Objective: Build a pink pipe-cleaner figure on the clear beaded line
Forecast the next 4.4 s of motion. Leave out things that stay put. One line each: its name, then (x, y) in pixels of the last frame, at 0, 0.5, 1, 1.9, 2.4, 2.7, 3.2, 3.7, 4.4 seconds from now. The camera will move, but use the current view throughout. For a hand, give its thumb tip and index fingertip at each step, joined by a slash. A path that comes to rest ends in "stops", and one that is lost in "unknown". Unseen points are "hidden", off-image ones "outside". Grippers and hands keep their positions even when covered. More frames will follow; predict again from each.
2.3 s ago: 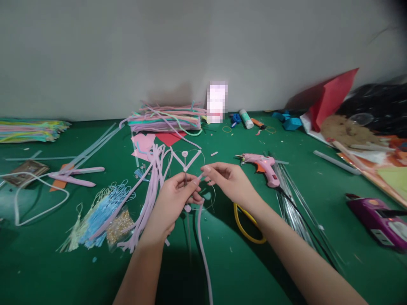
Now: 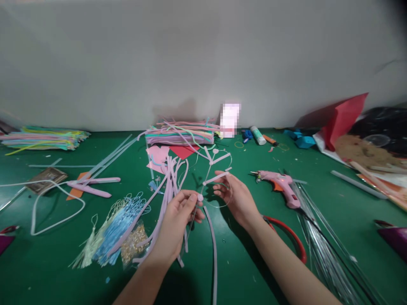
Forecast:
wire frame with pink pipe-cleaner decorations: (208, 175) (227, 186) (205, 175) (207, 173) (205, 173) (214, 179) (220, 187) (220, 188) (213, 184)
long pink pipe cleaner: (215, 254) (215, 254) (215, 254) (215, 254) (258, 278) (241, 252) (230, 239) (235, 247) (235, 251)
left hand: (199, 194)/(199, 198) (211, 203)/(211, 212) (194, 192)/(194, 200) (194, 194)/(196, 200) (194, 194)/(195, 198) (197, 198)/(199, 204) (201, 203)/(200, 213) (204, 203)/(200, 216) (204, 206)/(212, 195)
right hand: (226, 171)/(217, 173) (209, 176)/(208, 177) (216, 177)/(215, 178) (213, 196)/(212, 195) (211, 212)/(212, 216) (215, 202)/(212, 202) (211, 203)/(211, 203) (211, 204)/(205, 200) (209, 200)/(204, 200)

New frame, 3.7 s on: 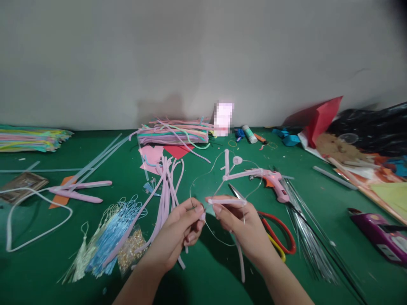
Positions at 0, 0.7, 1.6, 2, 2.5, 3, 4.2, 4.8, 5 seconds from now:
wire frame with pink pipe-cleaner decorations: (219, 189) (213, 186) (209, 187) (213, 188) (217, 191) (207, 186) (209, 190) stops
long pink pipe cleaner: (238, 247) (240, 252) (236, 249) (237, 249) (234, 246) (241, 248) (315, 229) (304, 238) (305, 238)
left hand: (204, 206)/(200, 218) (205, 209)/(213, 197) (201, 207)/(207, 200) (200, 205)/(206, 202) (201, 206)/(204, 198) (206, 208)/(206, 205) (209, 205)/(208, 207) (209, 207)/(208, 210) (207, 205)/(208, 214)
right hand: (212, 206)/(205, 202) (210, 203)/(203, 202) (208, 202)/(202, 202) (208, 204)/(201, 202) (209, 207)/(206, 205) (209, 204)/(205, 204) (225, 205)/(219, 205) (212, 203)/(209, 206) (211, 203)/(209, 205)

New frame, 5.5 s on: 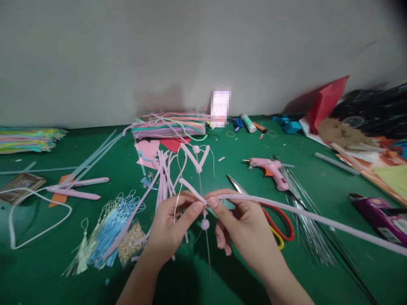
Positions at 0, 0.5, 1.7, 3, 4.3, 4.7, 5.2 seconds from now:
wire frame with pink pipe-cleaner decorations: (201, 186) (204, 199) (199, 188) (203, 193) (207, 199) (207, 200) (203, 203)
long pink pipe cleaner: (303, 213) (304, 209) (301, 227) (244, 197) (278, 197) (259, 189) (211, 179)
left hand: (202, 202)/(206, 210) (208, 220)/(210, 231) (204, 209)/(207, 212) (211, 226)/(214, 236) (212, 220)/(218, 235) stops
right hand: (207, 196)/(204, 203) (209, 210)/(206, 217) (210, 207)/(212, 212) (230, 206)/(227, 215) (217, 221)/(218, 220) (216, 216)/(216, 220) (210, 212)/(216, 216)

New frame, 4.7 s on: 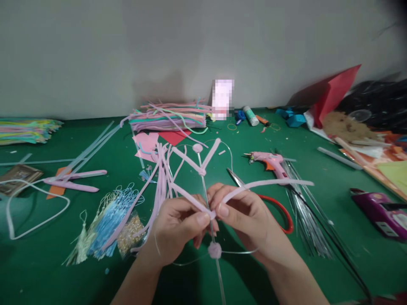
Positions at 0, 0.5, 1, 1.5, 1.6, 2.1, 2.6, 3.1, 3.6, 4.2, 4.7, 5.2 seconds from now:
wire frame with pink pipe-cleaner decorations: (206, 193) (202, 196) (202, 187) (204, 188) (205, 189) (209, 191) (201, 187) (194, 179) (196, 182) (194, 185) (198, 186) (199, 185)
long pink pipe cleaner: (262, 183) (211, 172) (227, 163) (251, 181) (253, 181) (255, 179) (215, 170) (212, 166) (180, 161) (176, 172) (179, 179) (183, 188)
left hand: (210, 214)/(216, 231) (209, 214)/(215, 230) (208, 204)/(209, 221) (209, 206)/(210, 221) (209, 207)/(210, 222) (212, 211)/(209, 227) (206, 201)/(207, 215) (201, 192)/(204, 205) (204, 198)/(203, 214) (205, 197)/(205, 207) (205, 196)/(183, 178) (206, 196)/(193, 190)
right hand: (216, 210)/(216, 214) (209, 206)/(215, 210) (209, 207)/(213, 204) (212, 204)/(211, 205) (213, 204)/(213, 207) (213, 204)/(216, 209) (205, 197)/(210, 180) (218, 195)/(214, 190) (208, 200)/(203, 198) (210, 199)/(206, 198) (212, 196)/(210, 197) (214, 192)/(210, 196)

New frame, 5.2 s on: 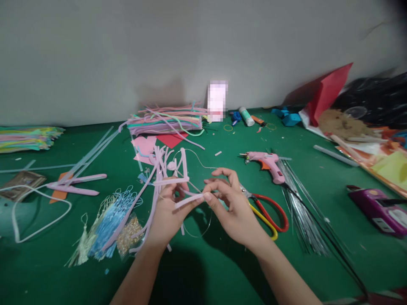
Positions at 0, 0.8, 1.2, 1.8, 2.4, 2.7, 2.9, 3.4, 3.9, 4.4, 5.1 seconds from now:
wire frame with pink pipe-cleaner decorations: (193, 186) (210, 165) (210, 164) (204, 168) (224, 158) (210, 170) (203, 178) (194, 179) (195, 180) (201, 183) (204, 190)
long pink pipe cleaner: (178, 189) (192, 175) (192, 174) (213, 206) (212, 213) (216, 252) (205, 255) (222, 255) (225, 241) (237, 234) (259, 239)
left hand: (201, 196)/(188, 191) (185, 187)/(187, 180) (200, 192)/(202, 182) (208, 212)/(209, 218) (148, 212)/(161, 214) (199, 193)/(197, 191) (210, 194)/(201, 193) (204, 196)/(200, 195) (206, 194)/(204, 193) (206, 197)/(206, 199) (214, 206)/(211, 208)
right hand: (207, 192)/(204, 196) (225, 179)/(222, 180) (225, 180)/(223, 180) (222, 183)/(221, 180) (231, 173)/(226, 176) (212, 187)/(209, 195) (210, 191)/(207, 195) (208, 193)/(204, 196) (208, 202)/(203, 195) (213, 195)/(212, 196) (216, 203)/(218, 204)

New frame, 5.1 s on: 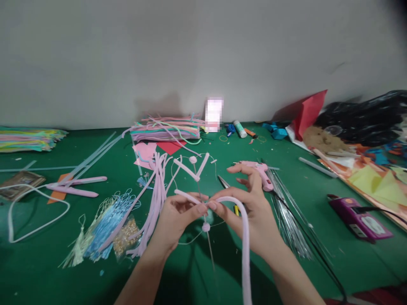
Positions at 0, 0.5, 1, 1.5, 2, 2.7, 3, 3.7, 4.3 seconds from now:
wire frame with pink pipe-cleaner decorations: (200, 191) (203, 200) (204, 201) (199, 192) (198, 191) (204, 195) stops
long pink pipe cleaner: (245, 233) (290, 197) (243, 190) (236, 174) (229, 164) (263, 179) (252, 178) (256, 182) (251, 184)
left hand: (208, 205)/(205, 208) (210, 215)/(206, 223) (208, 215)/(205, 223) (203, 201)/(200, 209) (204, 198)/(200, 204) (210, 206)/(206, 209) stops
right hand: (210, 202)/(212, 204) (233, 196)/(236, 200) (250, 180)/(248, 179) (249, 167)/(243, 169) (224, 190)/(220, 183) (220, 195)/(211, 199) (223, 196)/(212, 202) (226, 193)/(221, 202) (231, 190)/(227, 200)

